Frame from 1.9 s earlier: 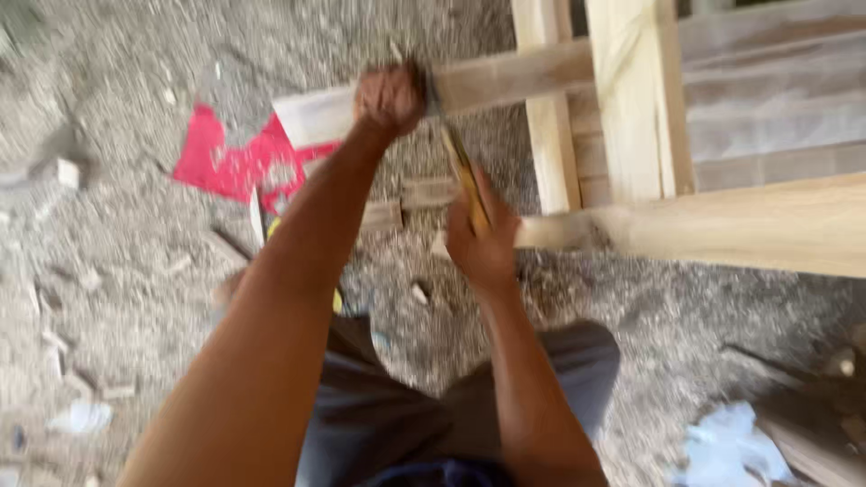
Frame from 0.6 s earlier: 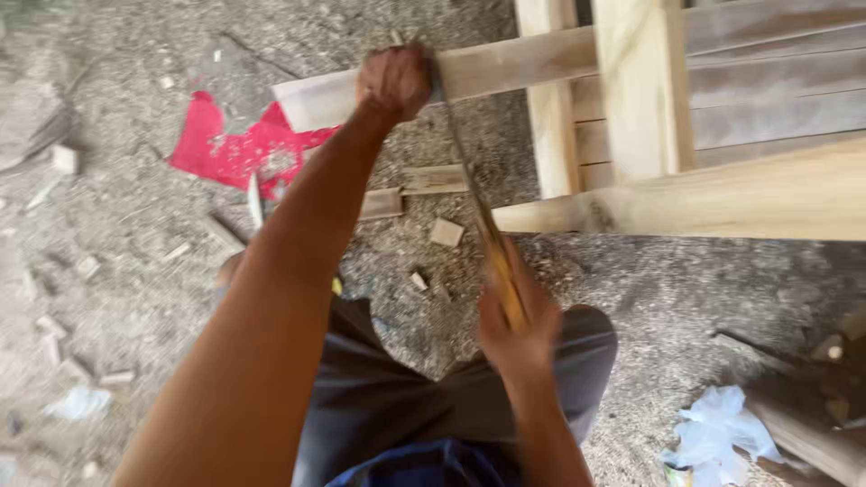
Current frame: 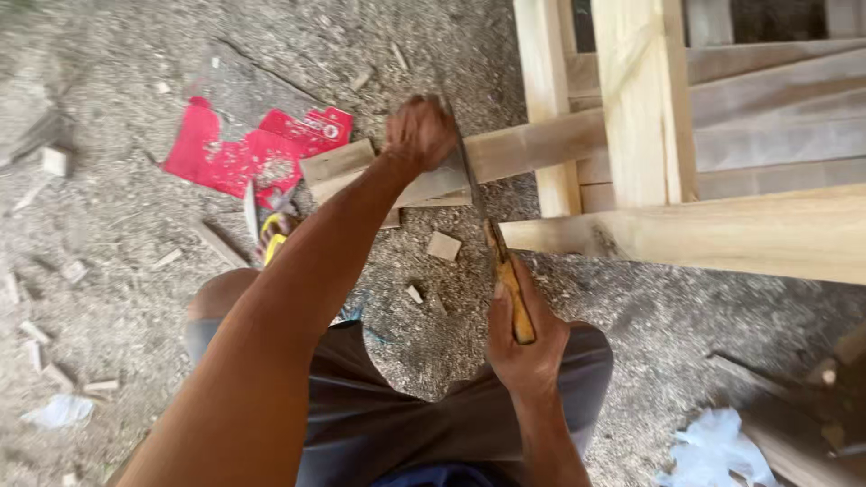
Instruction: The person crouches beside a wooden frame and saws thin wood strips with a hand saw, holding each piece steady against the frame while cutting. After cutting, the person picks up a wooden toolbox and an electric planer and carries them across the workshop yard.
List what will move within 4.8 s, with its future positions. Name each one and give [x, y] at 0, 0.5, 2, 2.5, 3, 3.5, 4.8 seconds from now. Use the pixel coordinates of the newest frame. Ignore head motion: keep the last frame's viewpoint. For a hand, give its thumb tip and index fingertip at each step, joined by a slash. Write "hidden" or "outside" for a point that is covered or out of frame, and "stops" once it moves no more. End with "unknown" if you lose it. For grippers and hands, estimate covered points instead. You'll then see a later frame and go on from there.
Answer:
hand saw with wooden handle: [487, 223] [510, 296] [530, 131] [541, 127] [559, 134] [572, 184] [616, 12]
long wooden slat: [595, 131] [702, 116] [728, 32] [783, 36] [812, 42] [832, 5] outside
left hand: [449, 119]/[444, 118] [438, 203]/[431, 155] [541, 62]/[529, 68] [577, 90]/[569, 23] [579, 95]/[575, 40] [608, 69]/[606, 20] [579, 63]/[592, 31]
right hand: [502, 299]/[518, 265] [540, 396]/[555, 353] [550, 277]/[586, 235] [581, 257]/[610, 225] [591, 249]/[609, 219] [585, 250]/[608, 219] [628, 145]/[677, 121]

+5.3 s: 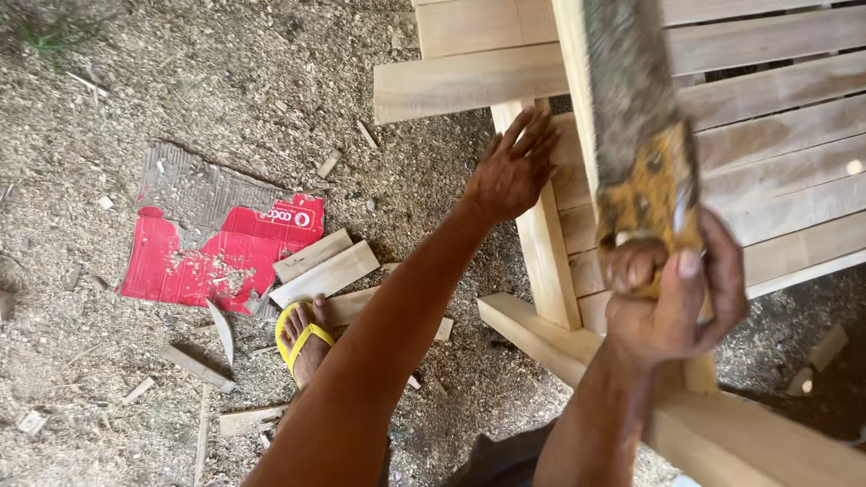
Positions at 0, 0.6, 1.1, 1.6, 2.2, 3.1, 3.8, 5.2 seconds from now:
hand saw with wooden handle: [639, 129] [612, 137] [584, 77] [657, 177] [519, 60] [504, 68] [542, 79] [381, 191]
long wooden slat: [758, 92] [739, 95] stops
long wooden slat: [697, 47] outside outside [663, 8] [578, 84] [563, 90] [663, 39] [548, 74]
left hand: [555, 171]/[556, 128] [464, 128]/[397, 74] [454, 157]/[399, 123] [485, 120]/[466, 133] [459, 150]/[445, 162] [457, 157]/[448, 168] [464, 94]/[450, 120] [350, 81]/[331, 108]
right hand: [687, 260]/[683, 221] [734, 286]/[711, 226] [665, 158]/[638, 155] [722, 202]/[698, 200] [599, 213]/[605, 178] [593, 222]/[609, 187] [587, 175]/[600, 145] [414, 299]/[426, 261]

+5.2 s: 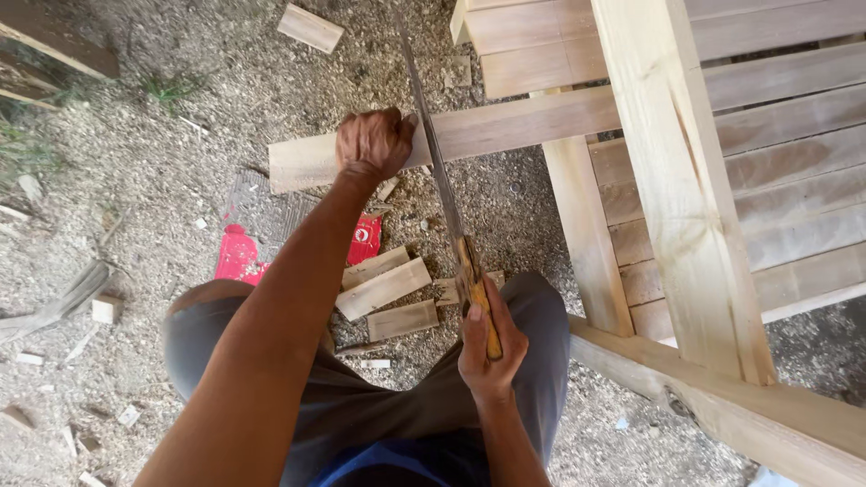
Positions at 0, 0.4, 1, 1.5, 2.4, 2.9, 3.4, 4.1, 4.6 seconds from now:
hand saw with wooden handle: [451, 210] [445, 212] [437, 191] [439, 167] [441, 154] [454, 181] [458, 201] [464, 203] [472, 208]
left hand: [413, 117]/[395, 140] [412, 117]/[396, 141] [414, 119]/[395, 145] [412, 116]/[401, 138] [422, 128]/[409, 149] [421, 137]/[411, 148] [431, 134]/[419, 155] [431, 135]/[423, 155] [436, 129]/[423, 151]
right hand: [480, 305]/[489, 271] [473, 304]/[482, 273] [454, 272]/[463, 240] [453, 249]/[463, 219] [455, 213]/[462, 184] [465, 242]/[480, 216] [475, 273]/[486, 245] [480, 265]/[494, 225] [495, 289]/[506, 260]

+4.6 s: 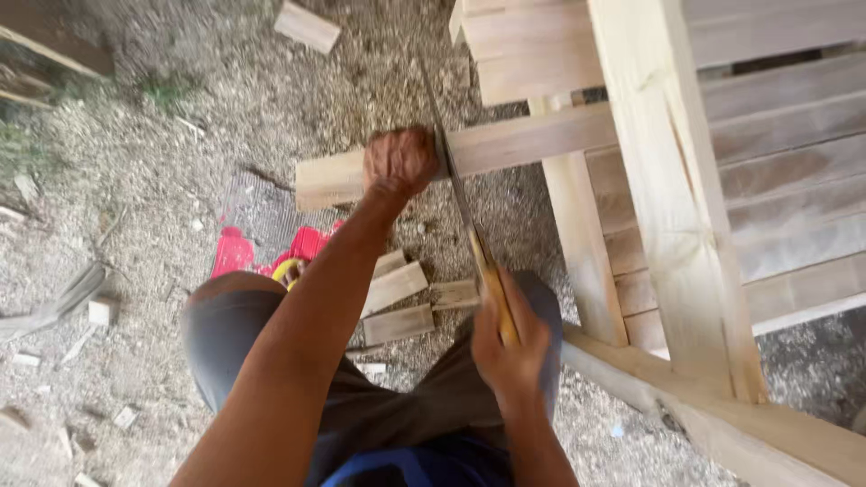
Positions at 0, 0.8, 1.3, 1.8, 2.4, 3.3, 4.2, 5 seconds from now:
hand saw with wooden handle: [467, 216] [487, 285] [446, 210] [665, 132] [604, 120] [651, 116] [677, 105] [686, 108]
long wooden slat: [602, 124] [606, 128] [723, 104] [779, 97] [803, 77] [780, 84] [802, 82] [745, 6]
short wooden offcut: hidden hidden [322, 189] [365, 239] stops
left hand: [434, 133]/[420, 154] [423, 124]/[412, 149] [390, 130]/[384, 144] [497, 142]/[485, 129] [573, 123]/[562, 125] [575, 146]/[571, 123] [547, 127]/[546, 77] [504, 93]/[527, 49]
right hand: [489, 299]/[500, 269] [529, 399]/[536, 362] [466, 258]/[469, 237] [709, 237]/[723, 193] [678, 235]/[703, 188] [711, 219]/[733, 172] [733, 210]/[750, 165] [734, 206]/[746, 163]

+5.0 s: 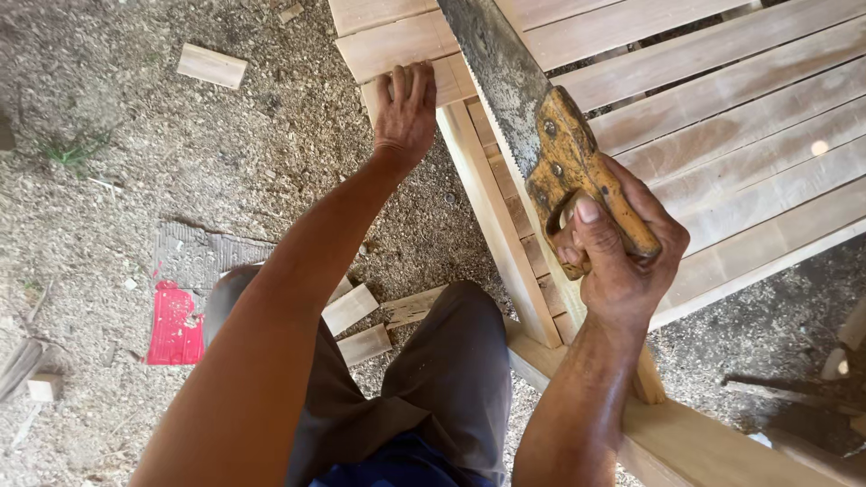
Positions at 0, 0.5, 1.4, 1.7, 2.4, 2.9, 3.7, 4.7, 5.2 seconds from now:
hand saw with wooden handle: [528, 108] [534, 106] [360, 178] [334, 189] [349, 242] [359, 260] [328, 169] [357, 229] [367, 274]
long wooden slat with a knot: [609, 30] [621, 34] [421, 111] [410, 111] [412, 110] [412, 106] [434, 109] [443, 112] [449, 110]
left hand: [413, 102]/[425, 56] [442, 71]/[430, 96] [310, 104]/[299, 138] [308, 107]/[300, 142] [311, 109]/[302, 142] [315, 113]/[304, 145] [318, 116]/[311, 141] [320, 122]/[314, 149] [329, 126]/[321, 149]
right hand: [587, 201]/[599, 154] [597, 202]/[608, 154] [399, 262]/[401, 232] [377, 267]/[384, 237] [394, 341]/[404, 305] [394, 337]/[401, 303] [363, 246]/[364, 218] [389, 301]/[394, 268] [396, 332]/[403, 294]

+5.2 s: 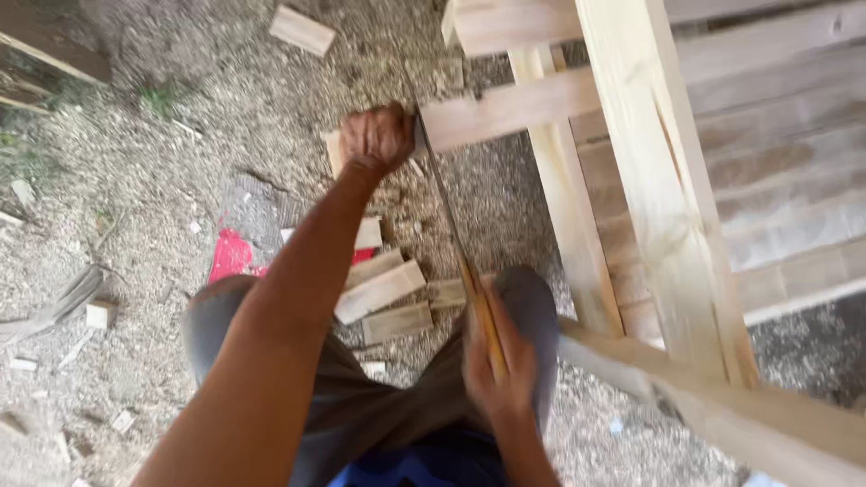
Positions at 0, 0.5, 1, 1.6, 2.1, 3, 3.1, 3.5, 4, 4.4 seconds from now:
hand saw with wooden handle: [456, 243] [466, 270] [460, 247] [457, 233] [480, 298] [459, 259] [465, 279] [510, 247] [769, 100] [595, 103]
long wooden slat with a knot: [589, 91] [582, 89] [584, 93] [596, 101] [591, 99] [706, 75] [695, 92] [720, 83] [698, 58] [760, 39]
left hand: [415, 105]/[400, 126] [410, 101]/[395, 123] [412, 109]/[399, 133] [483, 136]/[463, 55] [467, 171]/[494, 97] [483, 166]/[483, 116] [488, 158]/[484, 110] [397, 139]/[384, 146] [483, 102]/[473, 100] [563, 76]/[542, 82]
right hand: [479, 303]/[487, 268] [488, 323]/[498, 287] [490, 337]/[501, 300] [473, 302]/[487, 267] [497, 360]/[510, 321] [476, 318]/[487, 288] [492, 353]/[498, 322] [557, 349]/[563, 312] [796, 205]/[795, 160] [692, 231]/[699, 185]

